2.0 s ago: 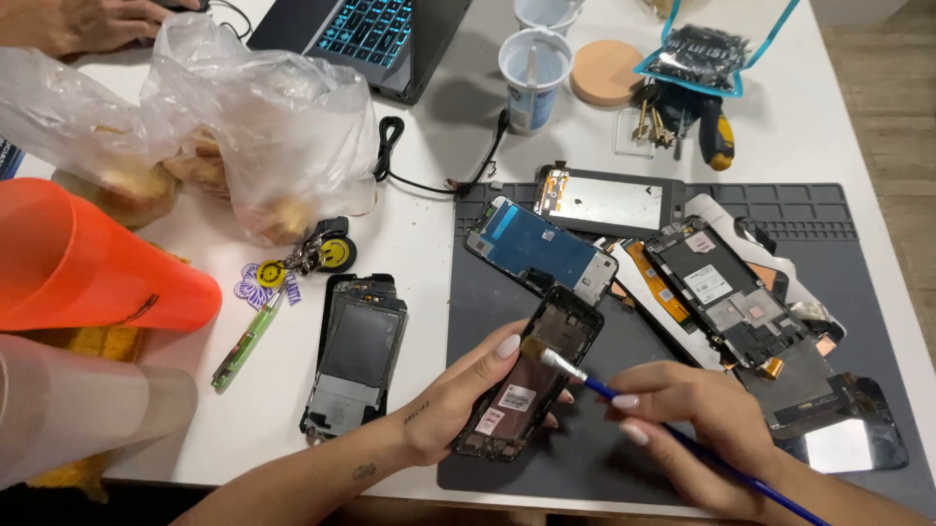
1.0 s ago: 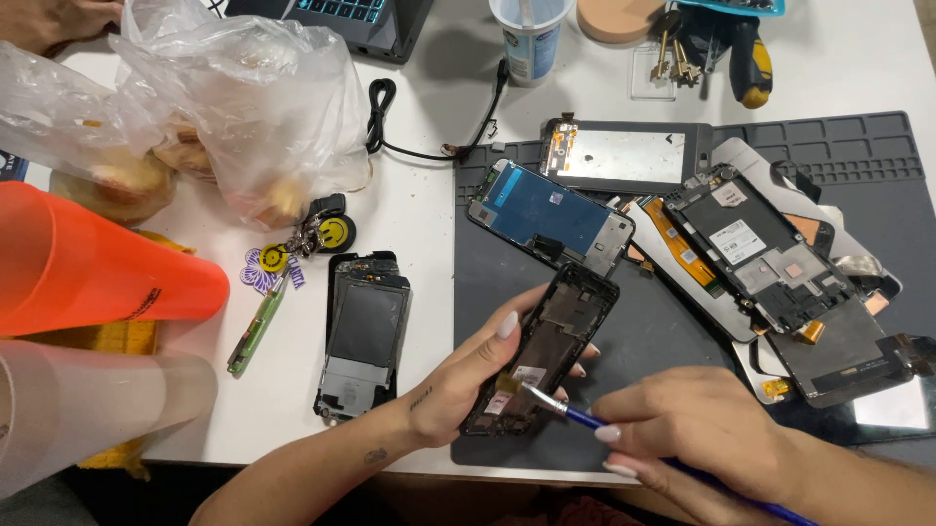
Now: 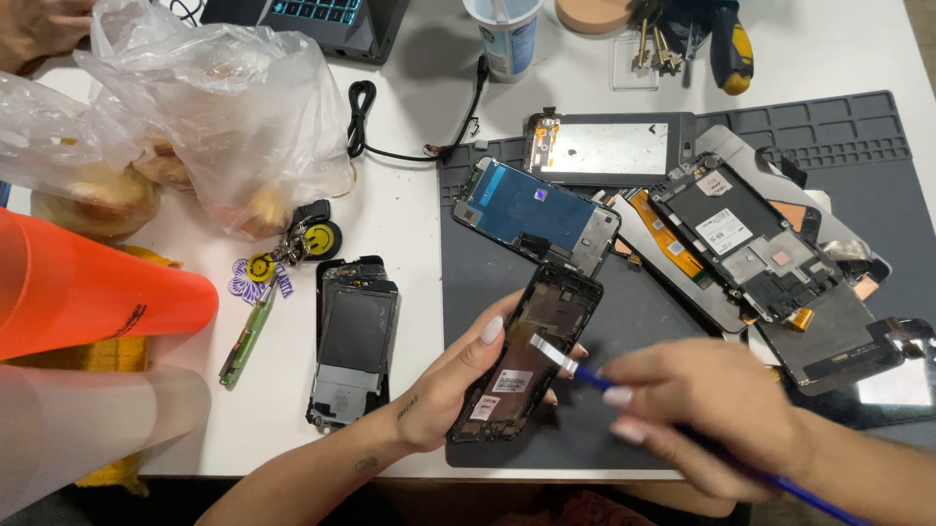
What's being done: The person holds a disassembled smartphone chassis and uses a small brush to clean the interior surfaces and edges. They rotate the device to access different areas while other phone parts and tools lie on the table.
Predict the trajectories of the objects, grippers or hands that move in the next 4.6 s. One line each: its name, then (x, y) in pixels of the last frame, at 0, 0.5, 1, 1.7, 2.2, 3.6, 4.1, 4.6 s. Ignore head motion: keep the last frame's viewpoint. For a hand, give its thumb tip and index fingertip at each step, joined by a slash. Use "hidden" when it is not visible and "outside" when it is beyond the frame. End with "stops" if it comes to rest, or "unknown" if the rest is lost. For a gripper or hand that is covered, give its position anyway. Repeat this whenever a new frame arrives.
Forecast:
small blue-handled brush: (687, 431) (660, 426) (663, 441) (617, 474) (655, 458) (654, 468) (669, 451) (690, 435)
left hand: (498, 331)/(550, 294) (492, 317)/(549, 285) (492, 320)/(546, 290) (490, 313)/(555, 302) (496, 324)/(541, 287) (498, 323)/(544, 288) (508, 320)/(557, 297) (512, 322)/(564, 313)
right hand: (625, 426)/(608, 404) (600, 410)/(623, 415) (603, 430)/(580, 405) (572, 474)/(573, 464) (598, 449)/(602, 449) (596, 451)/(614, 453) (611, 447)/(610, 433) (623, 422)/(622, 406)

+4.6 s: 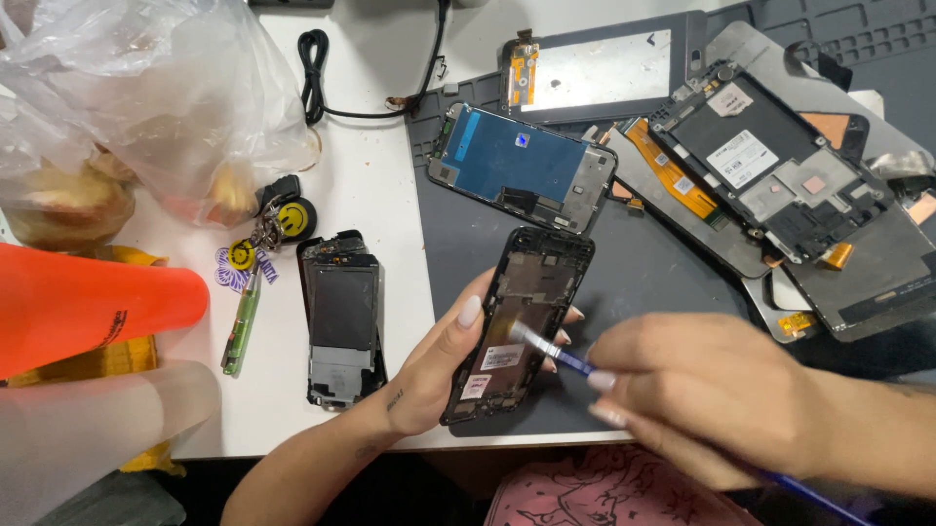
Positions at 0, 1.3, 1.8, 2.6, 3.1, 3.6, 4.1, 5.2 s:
black smartphone chassis with white labels: (518, 326) (501, 318) (489, 314) (484, 301) (493, 311) (492, 307) (485, 307) (502, 328)
small blue-handled brush: (684, 427) (678, 445) (669, 444) (702, 484) (663, 468) (668, 472) (646, 454) (684, 447)
left hand: (478, 304)/(548, 280) (460, 324)/(509, 250) (449, 320)/(494, 243) (427, 302)/(498, 257) (440, 312)/(509, 258) (442, 332)/(489, 245) (436, 342)/(486, 242) (471, 402)/(484, 277)
right hand: (606, 413)/(606, 394) (604, 427)/(611, 417) (603, 430)/(604, 413) (587, 480)/(597, 470) (578, 464)/(581, 438) (595, 462)/(604, 453) (579, 439)/(588, 426) (567, 425)/(570, 411)

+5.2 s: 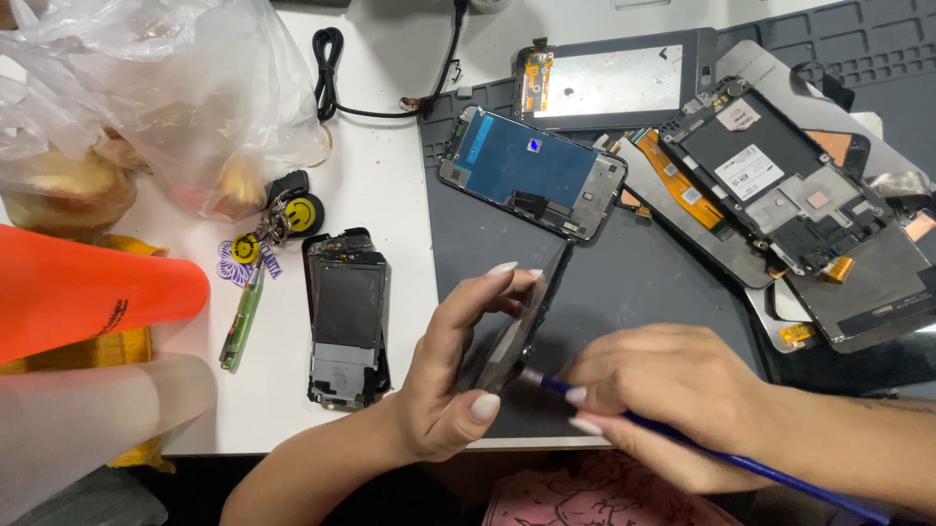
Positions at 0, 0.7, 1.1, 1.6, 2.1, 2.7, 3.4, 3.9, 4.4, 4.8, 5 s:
black smartphone chassis with white labels: (521, 324) (517, 300) (517, 301) (511, 312) (501, 284) (500, 288) (519, 307) (527, 310) (536, 318) stops
small blue-handled brush: (699, 446) (699, 452) (697, 472) (719, 491) (755, 414) (705, 434) (706, 440) (704, 433) (718, 464) (731, 441) (652, 490)
left hand: (490, 396)/(503, 274) (474, 371)/(499, 258) (472, 359)/(508, 251) (472, 363)/(504, 247) (456, 292)/(517, 218) (463, 313)/(496, 228) (475, 292)/(539, 251) (474, 282)/(563, 276) (482, 294)/(578, 282) (481, 309)/(558, 255) (483, 315)/(548, 242)
right hand: (582, 422)/(585, 409) (590, 422)/(594, 416) (590, 462)/(590, 451) (595, 470)/(595, 446) (626, 403)/(645, 406) (594, 395)/(610, 379) (610, 409)/(620, 386) (624, 412)/(629, 391) (618, 452)/(615, 438) (621, 446)/(616, 429) (583, 496)/(579, 480)

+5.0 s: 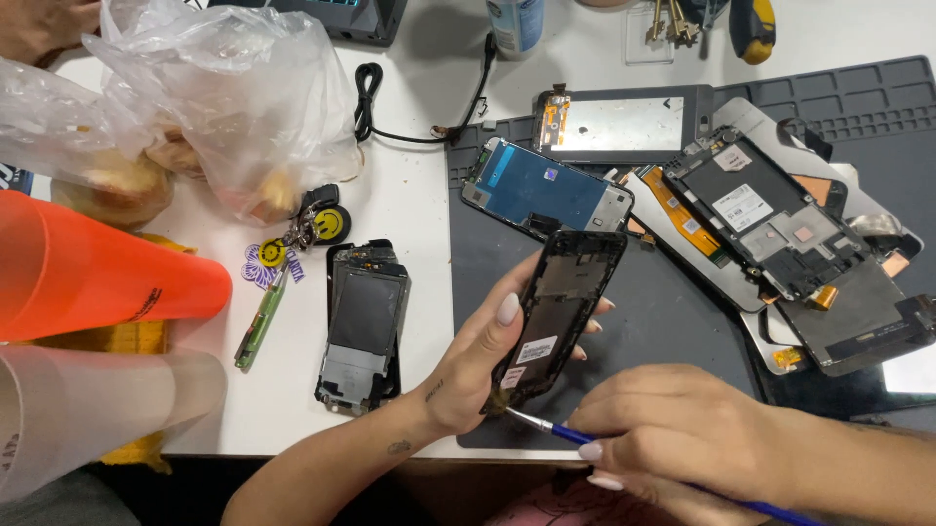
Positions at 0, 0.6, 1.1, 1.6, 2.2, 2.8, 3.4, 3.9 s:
black smartphone chassis with white labels: (556, 319) (547, 311) (535, 296) (528, 285) (513, 284) (511, 285) (504, 281) (500, 281)
small blue-handled brush: (661, 468) (631, 468) (633, 463) (650, 455) (654, 445) (652, 452) (657, 438) (652, 438)
left hand: (510, 306)/(565, 253) (502, 286)/(570, 254) (491, 273)/(552, 250) (491, 286)/(524, 230) (468, 266)/(534, 246) (462, 266)/(542, 255) (456, 265)/(538, 252) (453, 268)/(533, 250)
right hand: (597, 474)/(593, 461) (574, 473)/(574, 463) (584, 459)/(593, 457) (588, 443)/(587, 438) (589, 422)/(608, 428) (605, 447)/(586, 439) (611, 431)/(604, 429) (614, 437)/(613, 439)

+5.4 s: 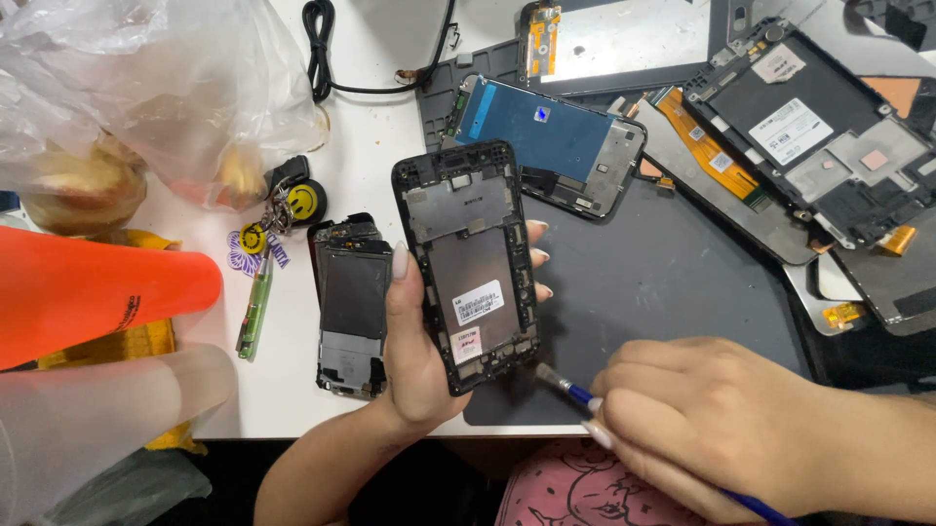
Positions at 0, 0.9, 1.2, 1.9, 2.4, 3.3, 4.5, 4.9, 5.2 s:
black smartphone chassis with white labels: (468, 266) (465, 263) (468, 264) (461, 255) (462, 261) (463, 260) (486, 270) (493, 274) (504, 280)
small blue-handled brush: (676, 449) (675, 446) (677, 455) (709, 439) (717, 434) (718, 425) (731, 449) (765, 409) (777, 419)
left hand: (400, 253)/(513, 221) (399, 262)/(507, 217) (403, 262)/(509, 217) (395, 247)/(497, 209) (398, 254)/(500, 211) (397, 246)/(509, 215) (414, 251)/(537, 232) (426, 258)/(535, 224) (438, 262)/(549, 239)
right hand: (603, 433)/(617, 433) (620, 422)/(627, 420) (612, 441)/(615, 440) (633, 399)/(638, 399) (639, 393)/(640, 398) (645, 390)/(634, 385) (656, 431)/(686, 430) (674, 377)/(698, 381) (687, 394)/(707, 401)

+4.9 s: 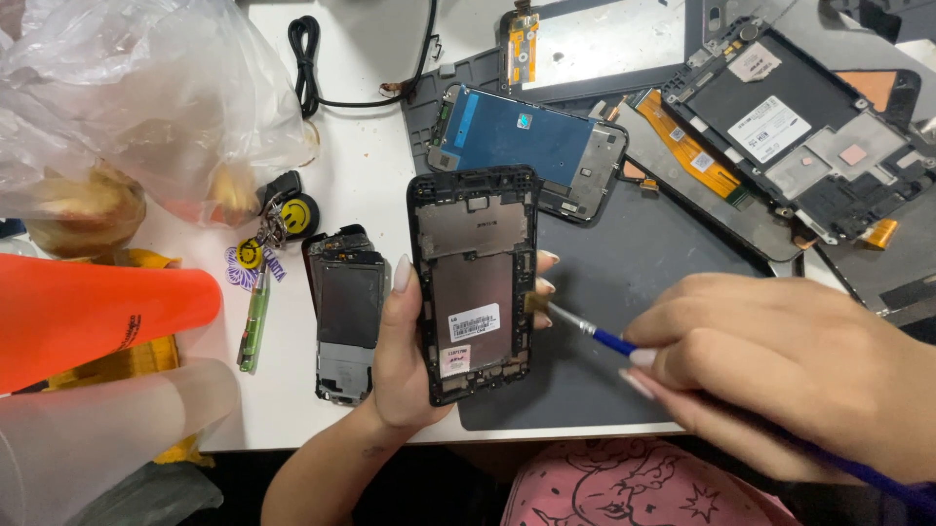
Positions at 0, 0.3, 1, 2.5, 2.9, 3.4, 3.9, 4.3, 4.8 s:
black smartphone chassis with white labels: (474, 283) (485, 289) (492, 305) (514, 345) (531, 368) (529, 360) (528, 356) (519, 349) (511, 354)
small blue-handled brush: (731, 409) (740, 419) (733, 469) outside outside outside outside outside outside
left hand: (406, 271)/(515, 231) (418, 274)/(528, 246) (422, 290)/(540, 271) (445, 331)/(534, 266) (471, 368)/(553, 278) (471, 352)/(547, 273) (479, 353)/(545, 260) (465, 342)/(530, 255) (444, 342)/(539, 275)
right hand: (643, 380)/(668, 383) (654, 397)/(676, 403) (641, 455)/(685, 448) (732, 438)/(760, 442) (741, 469)/(748, 458) (738, 433)/(758, 427) (757, 406)/(764, 415) (730, 454)/(765, 457) (716, 477)/(739, 475)

